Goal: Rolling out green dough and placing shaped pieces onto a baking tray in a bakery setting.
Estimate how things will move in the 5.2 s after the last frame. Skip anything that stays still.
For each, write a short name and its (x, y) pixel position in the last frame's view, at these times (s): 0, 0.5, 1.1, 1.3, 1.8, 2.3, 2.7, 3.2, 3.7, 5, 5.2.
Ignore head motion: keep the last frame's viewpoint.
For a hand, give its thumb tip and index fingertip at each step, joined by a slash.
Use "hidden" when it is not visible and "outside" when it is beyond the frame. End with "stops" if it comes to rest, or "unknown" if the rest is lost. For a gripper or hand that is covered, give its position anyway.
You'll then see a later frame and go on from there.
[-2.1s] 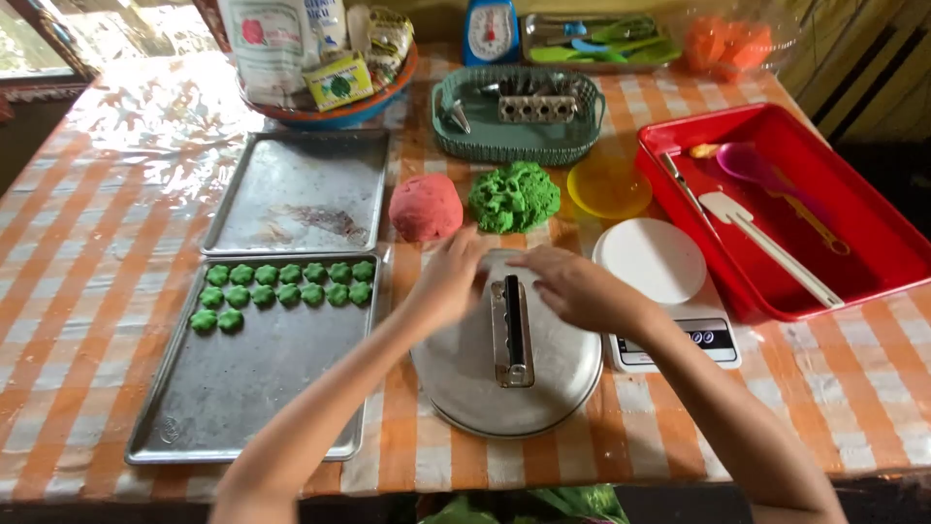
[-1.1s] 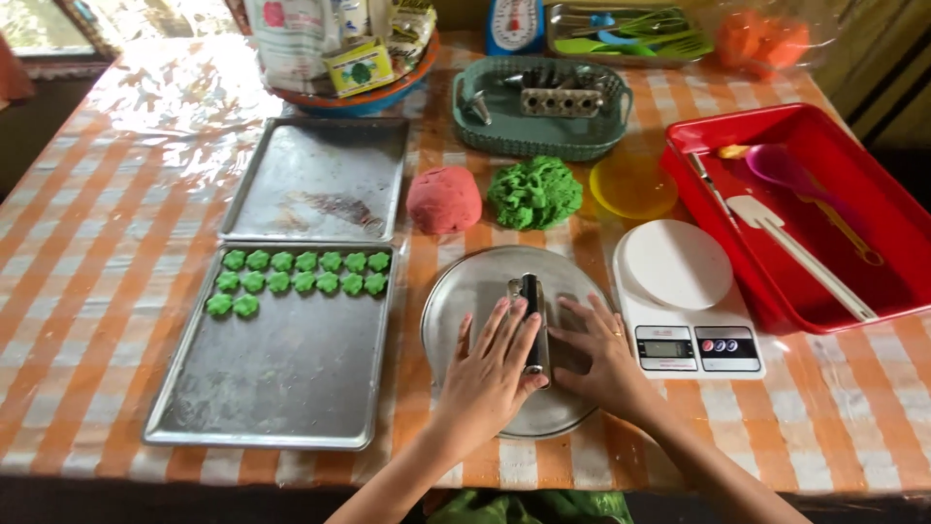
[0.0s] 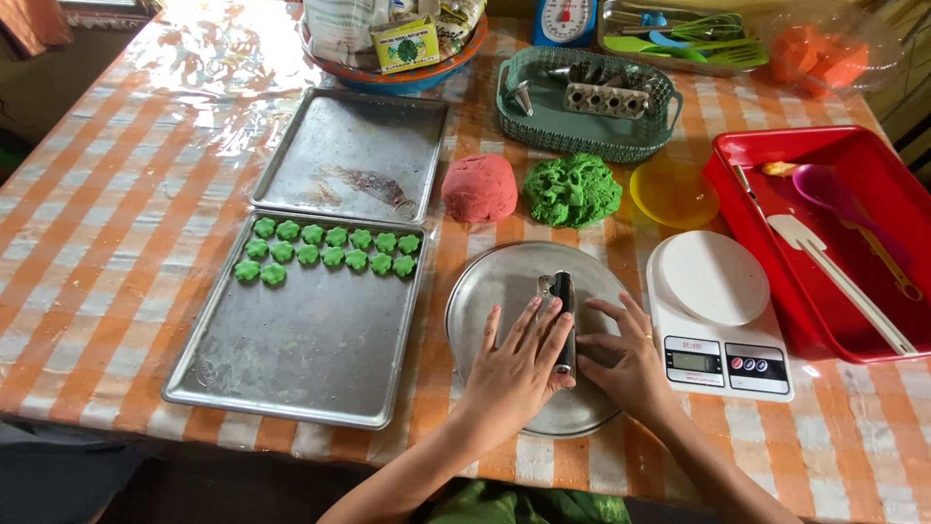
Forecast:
metal dough press with black handle: (561, 326) (560, 323) (557, 320) (560, 322) (557, 322) (554, 324) (553, 323) (552, 322) (552, 324) (552, 348) (553, 332)
left hand: (575, 380)/(569, 316) (575, 381)/(568, 316) (575, 381)/(568, 316) (573, 380)/(569, 315) (572, 378)/(567, 315) (570, 378)/(566, 315) (568, 376)/(566, 314) (570, 377)/(565, 315) (573, 377)/(565, 316) (527, 406)/(496, 324) (531, 403)/(497, 325)
right hand: (577, 359)/(574, 346) (598, 342)/(596, 336) (588, 332)/(583, 326) (580, 359)/(572, 325) (577, 356)/(575, 342) (576, 361)/(573, 345) (573, 358)/(571, 349) (570, 368)/(574, 361) (639, 307)/(635, 297) (494, 318)/(487, 283) (533, 270)/(523, 239)

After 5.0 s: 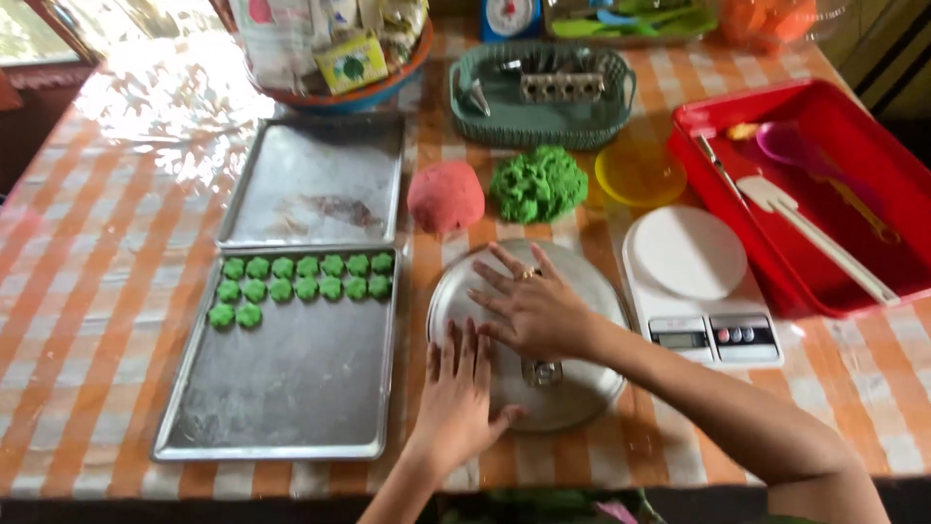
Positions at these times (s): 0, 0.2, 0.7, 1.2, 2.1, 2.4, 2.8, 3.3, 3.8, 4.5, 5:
metal dough press with black handle: (541, 346) (540, 329) (543, 325) (557, 284) (562, 103) (562, 117) stops
green flower-shaped dough piece: hidden hidden hidden (529, 293) (529, 293) (529, 293) (530, 293) (527, 293) (537, 277) (510, 359) (267, 306)
left hand: (525, 407)/(481, 332) (529, 405)/(483, 331) (533, 407)/(486, 334) (532, 410)/(485, 332) (531, 417)/(482, 337) (532, 418)/(483, 336) (536, 414)/(484, 333) (533, 412)/(483, 333) (534, 412)/(485, 333) (522, 372)/(516, 345) (271, 314)/(261, 299)
right hand: (476, 328)/(466, 292) (507, 273)/(494, 243) (532, 316)/(534, 260) (555, 272)/(552, 213) (575, 125)/(549, 113) (533, 200)/(502, 201) (556, 290)/(523, 279) (532, 292)/(520, 281) (541, 274)/(522, 270) (523, 367)/(517, 348) (574, 326)/(562, 307)

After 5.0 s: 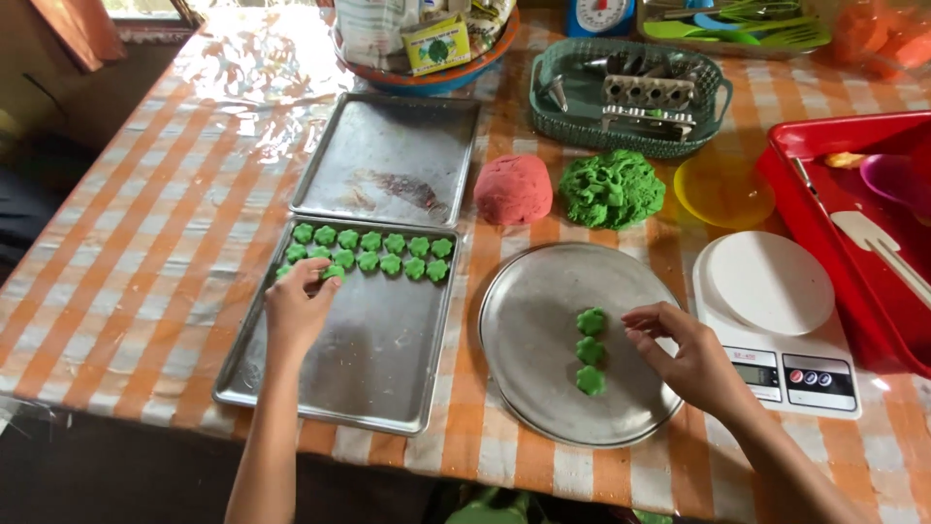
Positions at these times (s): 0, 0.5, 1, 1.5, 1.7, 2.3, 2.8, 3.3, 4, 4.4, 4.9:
green flower-shaped dough piece: (591, 322) (591, 322) (591, 322) (591, 322) (591, 322) (589, 321) (594, 323) (592, 328) hidden hidden (375, 270)
left hand: (334, 280)/(326, 265) (334, 280)/(330, 269) (347, 283)/(332, 272) (565, 319)/(571, 304) (571, 325)/(573, 312) (573, 324)/(569, 317) (584, 320)/(590, 311) (583, 327)/(573, 322) (584, 324)/(592, 311) (585, 328)/(594, 313) (385, 269)/(387, 252)
right hand: (632, 339)/(623, 318) (628, 351)/(612, 333) (629, 347)/(614, 336) (622, 339)/(616, 325) (622, 328)/(612, 310) (605, 307)/(599, 300) (612, 186)/(612, 186) (763, 214)/(757, 162) (622, 333)/(612, 311) (628, 332)/(616, 316) (631, 330)/(617, 303)

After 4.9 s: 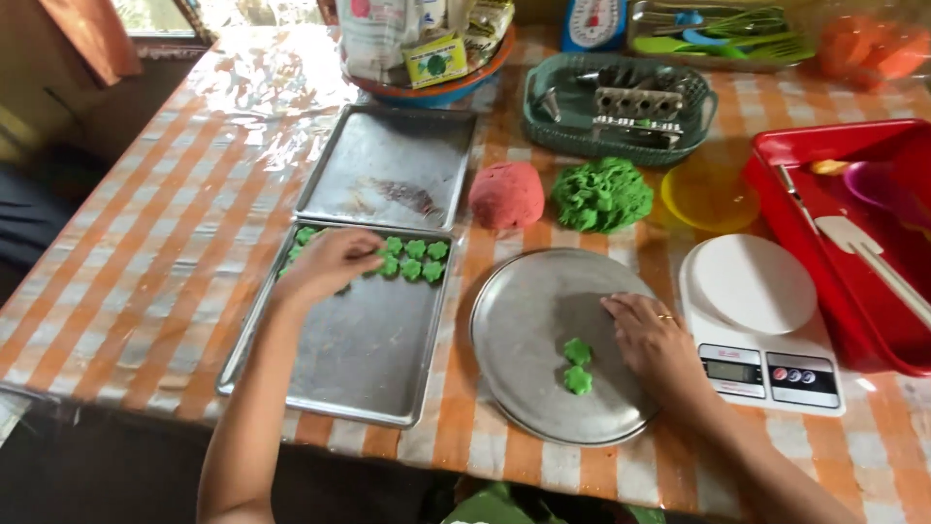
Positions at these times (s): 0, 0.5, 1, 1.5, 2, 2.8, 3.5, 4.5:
green flower-shaped dough piece: (372, 266) (363, 282) stops
green flower-shaped dough piece: (576, 352) (576, 352) (576, 352) (576, 352) (576, 352) hidden hidden (386, 284)
left hand: (382, 266)/(385, 250) (360, 277)/(356, 268) (356, 280)/(353, 274) (361, 278)/(358, 274) (365, 292)/(361, 280) (567, 361)/(597, 343) (582, 359)/(588, 342) (385, 285)/(386, 275)

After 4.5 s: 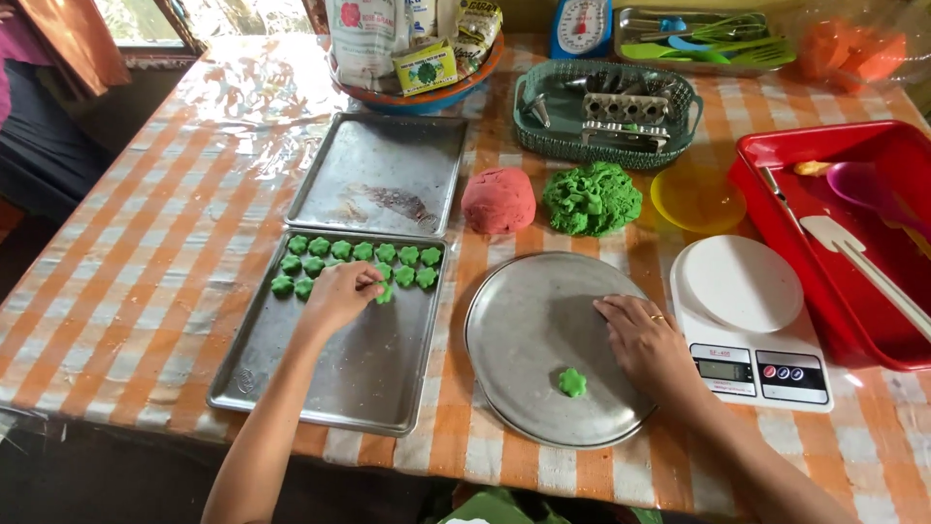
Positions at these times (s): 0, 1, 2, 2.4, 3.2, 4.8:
green flower-shaped dough piece: (572, 383) (572, 383) (579, 386) (445, 293) (405, 296) (404, 292)
left hand: (381, 292)/(382, 282) (423, 304)/(416, 285) (572, 395)/(580, 383) (445, 308)/(455, 296) (401, 299)/(402, 293) unknown
right hand: (611, 328)/(598, 306) (609, 327)/(598, 308) (609, 330)/(598, 308) (610, 331)/(598, 307) (610, 330)/(597, 307) (553, 194)/(550, 149)

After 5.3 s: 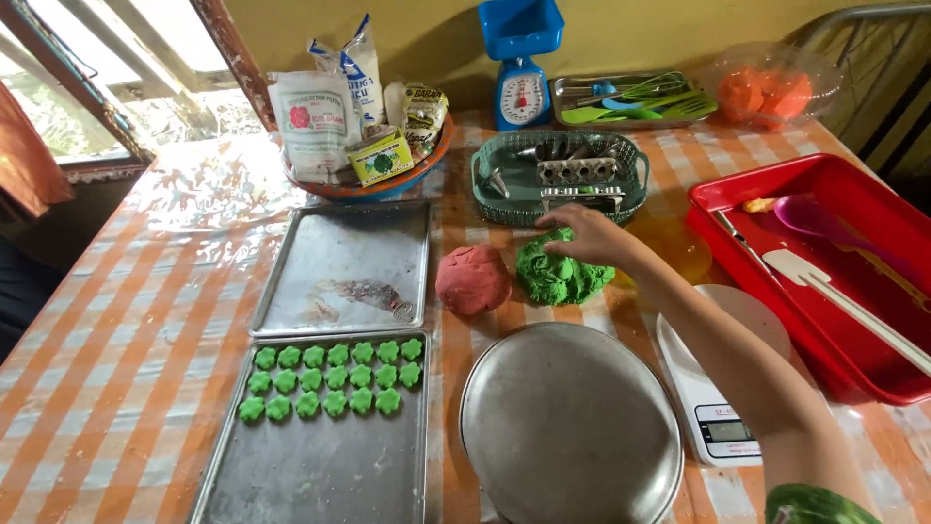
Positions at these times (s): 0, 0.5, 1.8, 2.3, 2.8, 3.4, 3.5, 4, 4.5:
mound of green dough: (563, 268) (563, 268) (564, 258) (555, 260) (560, 261) (557, 258) (554, 257) (553, 249) (562, 254)
right hand: (543, 246)/(534, 224) (582, 239)/(568, 225) (589, 256)/(591, 237) (599, 230)/(600, 208) (570, 279)/(576, 263) (573, 278)/(581, 253) (573, 275)/(582, 254) (577, 263)/(580, 253) (558, 266)/(559, 225)

